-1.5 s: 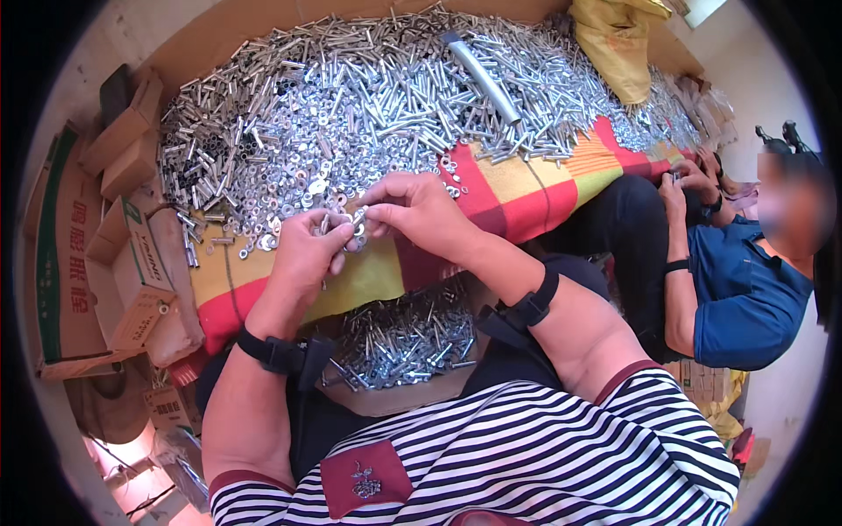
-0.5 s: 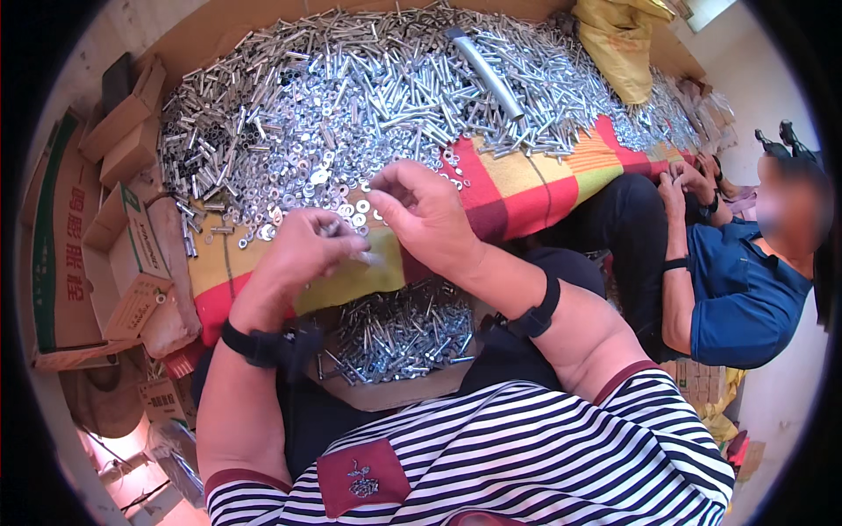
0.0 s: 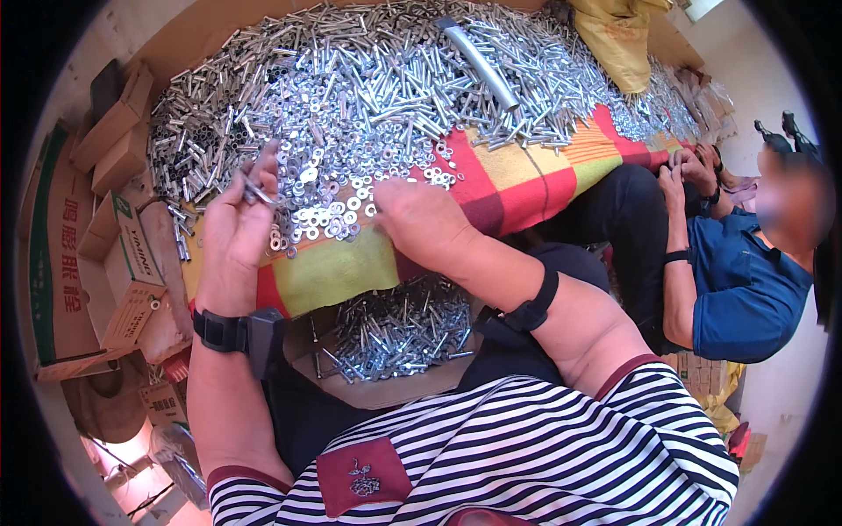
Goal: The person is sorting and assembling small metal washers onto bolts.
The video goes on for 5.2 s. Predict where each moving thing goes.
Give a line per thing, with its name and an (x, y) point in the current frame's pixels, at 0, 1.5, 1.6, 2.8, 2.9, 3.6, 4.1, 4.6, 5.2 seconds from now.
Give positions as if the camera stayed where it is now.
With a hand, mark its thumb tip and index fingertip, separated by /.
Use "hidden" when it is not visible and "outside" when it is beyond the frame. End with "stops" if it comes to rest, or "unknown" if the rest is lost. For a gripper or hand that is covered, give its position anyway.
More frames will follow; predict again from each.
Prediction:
silver sleeved bolt: (257, 191) (337, 210) (336, 209) (346, 208) (366, 205) (353, 237) hidden hidden hidden
silver sleeved bolt: hidden (315, 205) (313, 205) (318, 203) (330, 206) (333, 207) (334, 208) (349, 221) (324, 217)
left hand: (249, 172)/(261, 162) (339, 209)/(341, 206) (336, 207)/(338, 204) (344, 206)/(343, 212) (355, 211)/(356, 214) (351, 227)/(360, 240) (336, 214)/(338, 219) (346, 226)/(350, 223) (324, 217)/(330, 219)
right hand: (382, 216)/(390, 207) (386, 183)/(391, 181) (387, 181)/(393, 179) (351, 197)/(364, 199) (359, 166)/(359, 180) (378, 186)/(384, 180) (375, 213)/(379, 202) (367, 211)/(371, 212) (358, 196)/(369, 187)

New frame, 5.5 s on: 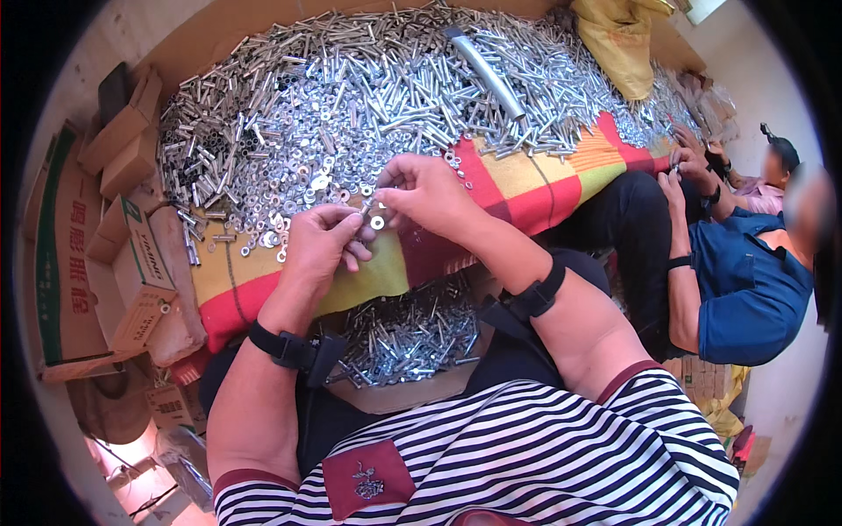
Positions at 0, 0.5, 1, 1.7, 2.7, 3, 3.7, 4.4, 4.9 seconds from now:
silver sleeved bolt: (363, 212) (363, 218) (360, 209) (387, 315) hidden hidden hidden hidden hidden
left hand: (358, 214)/(365, 218) (354, 217)/(361, 230) (356, 215)/(362, 219) (369, 276)/(374, 279) (226, 220)/(246, 225) (148, 284)/(169, 287) (167, 311)/(172, 284) (278, 180)/(275, 179) (355, 246)/(361, 205)
right hand: (380, 197)/(383, 195) (377, 204)/(371, 204) (359, 178)/(368, 194) (387, 198)/(392, 197) (649, 325)/(644, 325) (623, 299)/(618, 297) (563, 224)/(554, 215) (494, 145)/(490, 138) (427, 182)/(423, 163)

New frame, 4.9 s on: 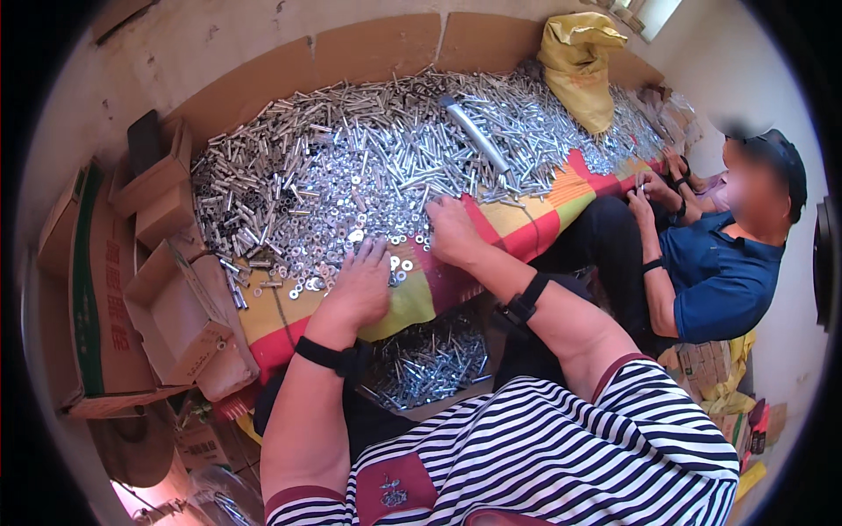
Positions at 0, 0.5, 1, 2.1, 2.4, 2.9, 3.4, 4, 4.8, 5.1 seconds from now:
bunch of metal sleeves and bolts: hidden hidden hidden hidden hidden hidden hidden (367, 242) (371, 249) (353, 257)
silver bolt: hidden hidden hidden hidden hidden hidden hidden (423, 203) (386, 244) hidden
left hand: (384, 288)/(385, 253) (314, 240)/(319, 238) (287, 239)/(291, 239) (321, 147)/(317, 132) (307, 180)/(298, 175) (333, 231)/(323, 225) (316, 229)/(313, 239) (365, 233)/(376, 233) (367, 231)/(371, 241) (347, 229)/(361, 238)
right hand: (436, 231)/(431, 215) (378, 243)/(360, 230) (339, 240)/(329, 252) (425, 202)/(417, 199) (427, 208)/(421, 203) (391, 209)/(392, 210) (416, 213)/(414, 212) (420, 207)/(419, 209) (401, 242)/(407, 258) (389, 228)/(399, 232)

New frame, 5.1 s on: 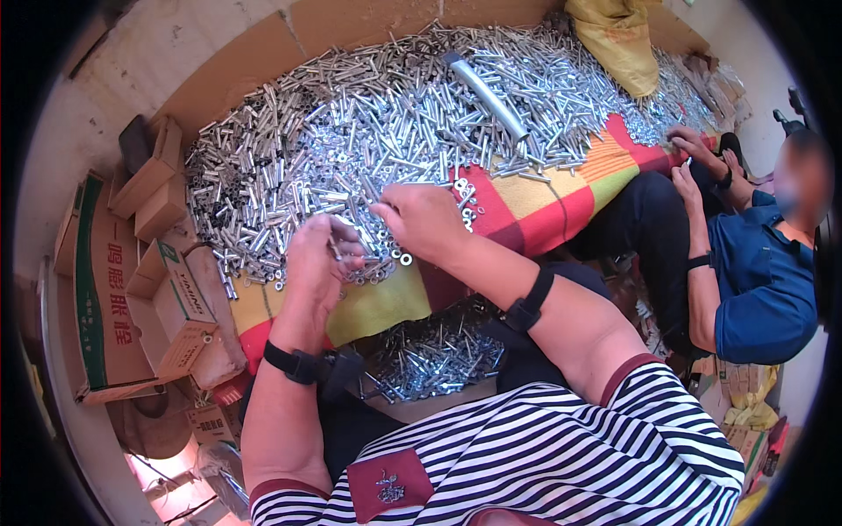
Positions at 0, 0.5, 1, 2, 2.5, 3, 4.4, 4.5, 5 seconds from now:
bunch of metal sleeves and bolts: (335, 246) (337, 208) (353, 225) (347, 241) (353, 238) (360, 233) (354, 232) stops
silver bolt: hidden (389, 188) (387, 213) hidden hidden hidden hidden hidden hidden
silver bolt: hidden hidden hidden (388, 185) (420, 205) (408, 199) hidden hidden hidden
silver bolt: hidden hidden hidden hidden hidden hidden (423, 195) (412, 202) (391, 238)
left hand: (328, 214)/(344, 224) (356, 207)/(343, 210) (362, 221)/(371, 226) (361, 242)/(344, 246) (371, 244)/(354, 245) (370, 226)/(375, 229) stops
right hand: (374, 212)/(389, 215) (388, 193)/(398, 190) (410, 216)/(404, 212) (395, 196)/(400, 188) (422, 209)/(420, 202) (427, 184)/(424, 187) (412, 200)/(415, 190) (413, 194)/(412, 197) (399, 243)/(376, 210)

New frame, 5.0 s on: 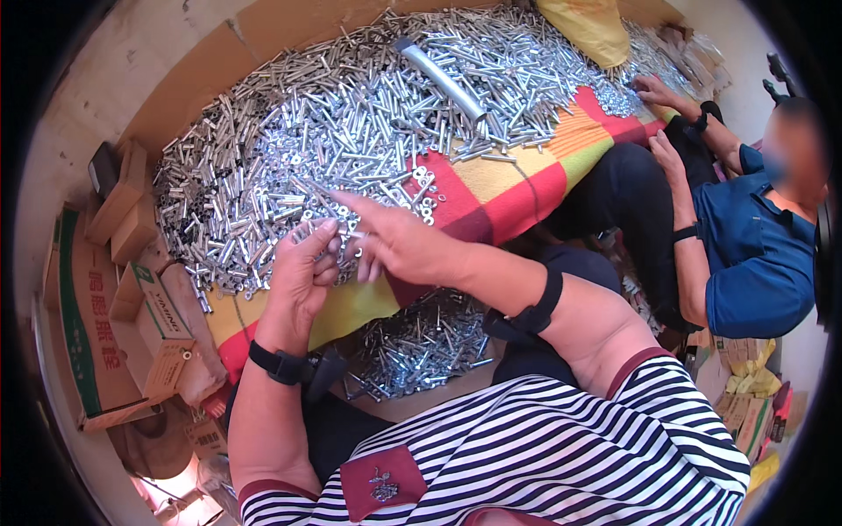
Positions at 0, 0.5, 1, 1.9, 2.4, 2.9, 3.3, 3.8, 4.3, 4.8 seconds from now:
bunch of metal sleeves and bolts: (313, 234) (315, 224) (331, 235) (281, 245) (305, 239) (328, 245) (317, 264) (337, 260) (324, 255) (301, 260)
silver bolt: hidden hidden hidden hidden (356, 191) (356, 231) hidden hidden hidden hidden
left hand: (332, 224)/(333, 226) (340, 223)/(332, 225) (350, 233)/(347, 230) (301, 243)/(295, 244) (330, 230)/(330, 235) (345, 236)/(348, 236) (314, 232)/(320, 248) (344, 270)/(332, 264) (324, 232)/(325, 244) (299, 236)/(308, 239)
right hand: (360, 239)/(334, 208) (391, 195)/(403, 189) (380, 189)/(379, 201) (404, 188)/(418, 187) (373, 180)/(367, 186) (362, 216)/(366, 232) (336, 243)/(343, 246) (386, 183)/(389, 184) (363, 229)/(364, 222) (397, 202)/(392, 191)

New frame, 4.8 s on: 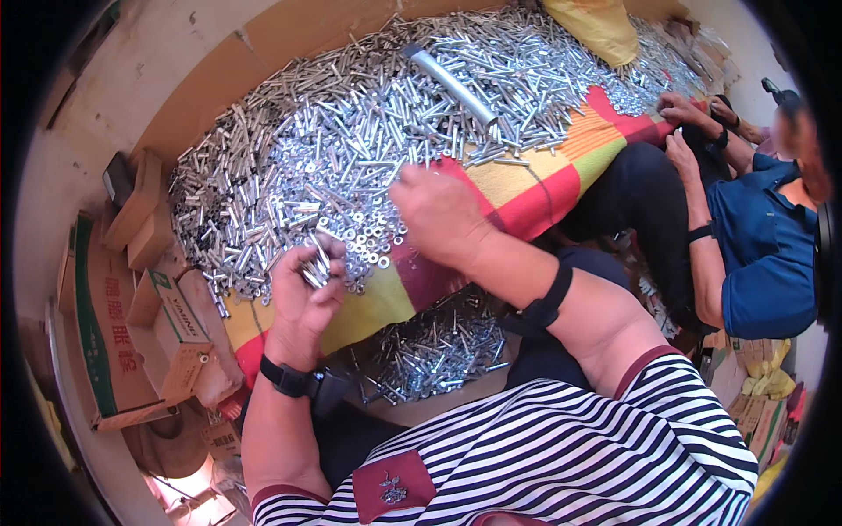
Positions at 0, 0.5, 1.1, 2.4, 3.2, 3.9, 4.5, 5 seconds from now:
bunch of metal sleeves and bolts: (316, 267) (317, 245) (329, 250) (309, 246) (321, 250) (279, 279) (308, 269) (329, 265)
silver bolt: hidden hidden hidden hidden hidden hidden (349, 216) (352, 244)
left hand: (313, 243)/(322, 246) (326, 251)/(304, 252) (350, 243)/(350, 248) (321, 249)/(306, 247) (344, 243)/(343, 243) (284, 253)/(285, 265) (328, 262)/(329, 262) (339, 247)/(343, 250)
right hand: (409, 208)/(404, 198) (394, 209)/(402, 207) (375, 207)/(378, 218) (372, 220)/(372, 208) (372, 201)/(374, 213) (408, 188)/(406, 189) (358, 208)/(355, 210) (363, 219)/(369, 235)

